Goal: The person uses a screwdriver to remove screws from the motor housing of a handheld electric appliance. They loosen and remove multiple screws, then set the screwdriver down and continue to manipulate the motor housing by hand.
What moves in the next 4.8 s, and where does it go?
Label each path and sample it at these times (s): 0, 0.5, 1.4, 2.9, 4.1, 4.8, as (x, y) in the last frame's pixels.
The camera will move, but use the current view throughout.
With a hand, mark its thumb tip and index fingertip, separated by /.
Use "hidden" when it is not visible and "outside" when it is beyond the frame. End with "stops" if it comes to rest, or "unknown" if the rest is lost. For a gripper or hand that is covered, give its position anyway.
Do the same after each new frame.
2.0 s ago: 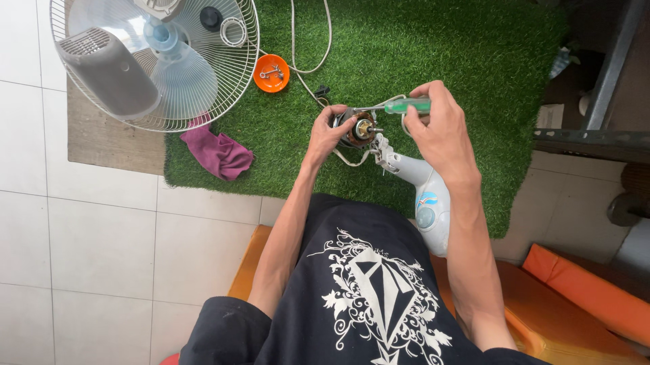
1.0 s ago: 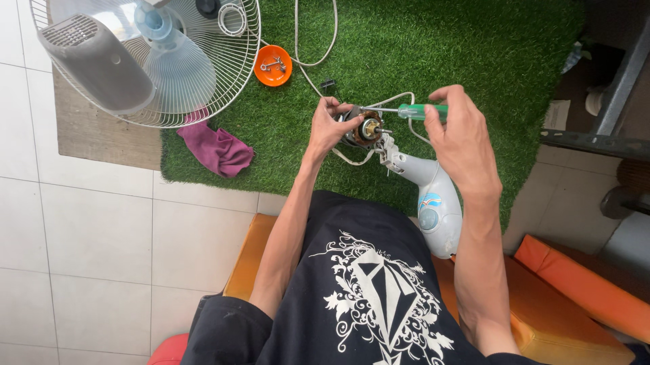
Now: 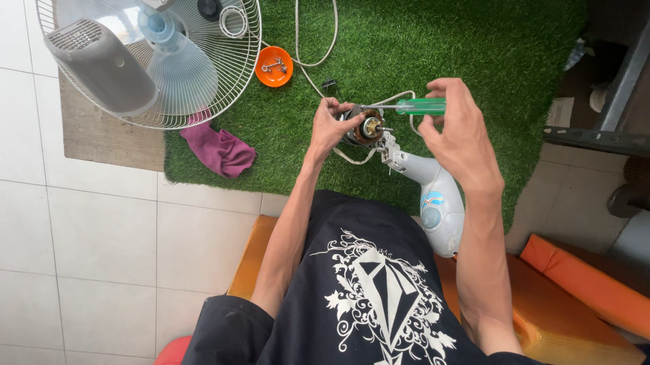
left hand: (359, 117)/(340, 104) (359, 116)/(339, 104) (360, 115)/(340, 103) (361, 115)/(341, 104) (362, 115)/(359, 97) (359, 107)/(364, 100)
right hand: (421, 110)/(433, 88) (425, 111)/(434, 99) (428, 102)/(439, 84) (427, 113)/(442, 77) (426, 109)/(430, 80) (418, 113)/(436, 81)

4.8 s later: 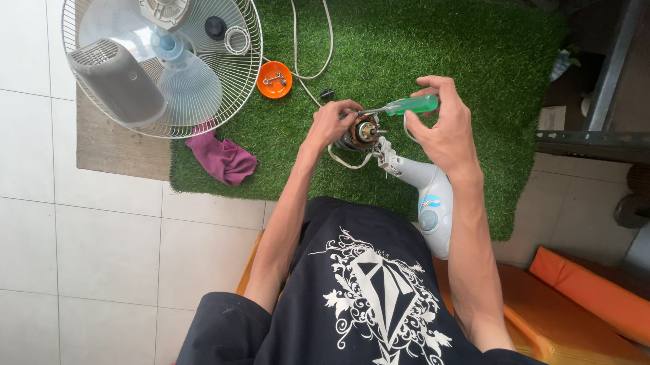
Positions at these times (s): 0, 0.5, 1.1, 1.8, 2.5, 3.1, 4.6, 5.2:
green-handled screwdriver: (397, 106) (412, 123) (372, 105) (369, 106) (363, 106) (394, 111) (402, 102) (400, 102)
fan motor on white stand: (362, 132) (362, 131) (361, 136) (361, 137) (363, 135) (363, 131) (346, 170) (346, 170)
long metal screw: hidden hidden hidden (355, 115) (356, 114) (371, 111) (382, 97) (382, 96)
left hand: (354, 114)/(360, 109) (356, 113)/(357, 108) (352, 118)/(347, 104) (351, 121)/(344, 110) (351, 119)/(345, 109) (348, 116)/(347, 110) (364, 117)/(363, 113) (371, 85)/(371, 79)
right hand: (408, 114)/(423, 83) (401, 126)/(405, 120) (356, 111)/(366, 110) (358, 117)/(366, 107) (362, 115)/(365, 110) (376, 113)/(381, 110) (386, 98)/(389, 100) (386, 97)/(390, 99)

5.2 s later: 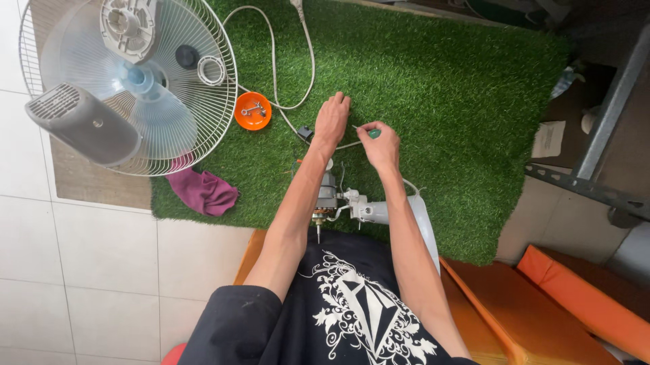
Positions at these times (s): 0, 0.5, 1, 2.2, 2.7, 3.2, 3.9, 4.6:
green-handled screwdriver: (374, 133) (376, 133) (328, 134) (313, 135) (336, 210) (343, 204) (355, 175) (385, 163)
fan motor on white stand: (325, 197) (325, 197) (325, 197) (325, 197) (310, 182) (318, 177) (333, 173) (331, 171)
long metal screw: (355, 127) (356, 123) (308, 127) hidden hidden hidden hidden hidden
left hand: (347, 109)/(347, 104) (348, 115)/(344, 111) (305, 128)/(311, 123) (269, 150)/(267, 142) (301, 215)/(284, 178) (311, 206)/(294, 179) (327, 174)/(323, 154) (339, 155)/(340, 153)
right hand: (359, 128)/(364, 129) (360, 127)/(363, 127) (307, 130)/(312, 129) (294, 129)/(298, 123) (322, 212)/(330, 197) (330, 204)/(335, 199) (342, 171)/(346, 168) (372, 158)/(382, 157)

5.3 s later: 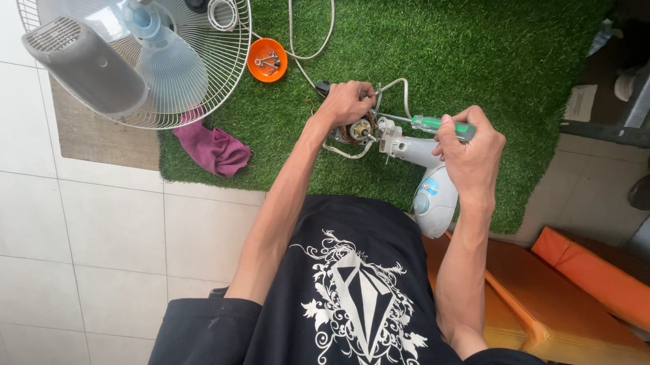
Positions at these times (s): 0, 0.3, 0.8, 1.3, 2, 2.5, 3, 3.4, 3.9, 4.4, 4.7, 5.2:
green-handled screwdriver: (427, 124) (429, 125) (426, 126) (420, 124) (423, 118) (422, 113) stops
left hand: (367, 101)/(370, 104) (368, 101)/(370, 104) (370, 99)/(370, 101) (371, 97)/(370, 99) (370, 95)/(369, 99) (371, 94)/(370, 96) (370, 93)/(369, 97) (370, 94)/(370, 98) (368, 94)/(370, 96) (369, 94)/(371, 94) (370, 92)/(371, 94) (368, 92)/(370, 71)
right hand: (445, 116)/(447, 130) (448, 118)/(449, 130) (441, 118)/(446, 130) (429, 123)/(447, 114) (444, 110)/(464, 116) (433, 109)/(447, 99) (437, 109)/(440, 86) (435, 110)/(442, 78) (429, 112)/(437, 81) (437, 114)/(448, 87) (431, 109)/(441, 87) (436, 117)/(451, 98)

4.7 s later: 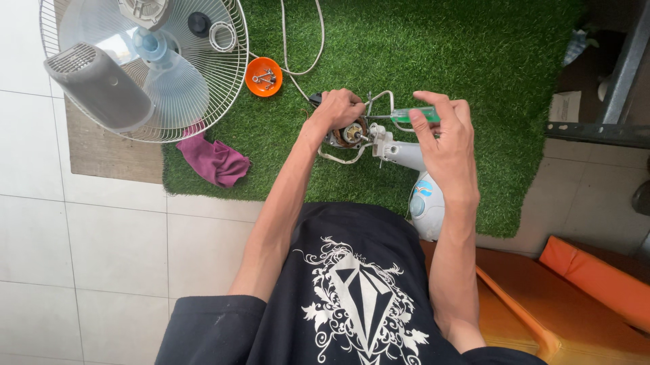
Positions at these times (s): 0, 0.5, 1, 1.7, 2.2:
left hand: (361, 106)/(362, 108) (359, 106)/(360, 87) (359, 106)/(358, 94) stops
right hand: (411, 112)/(419, 92) (418, 120)/(430, 102) (423, 116)/(425, 98) (413, 109)/(428, 78) (410, 111)/(424, 87)

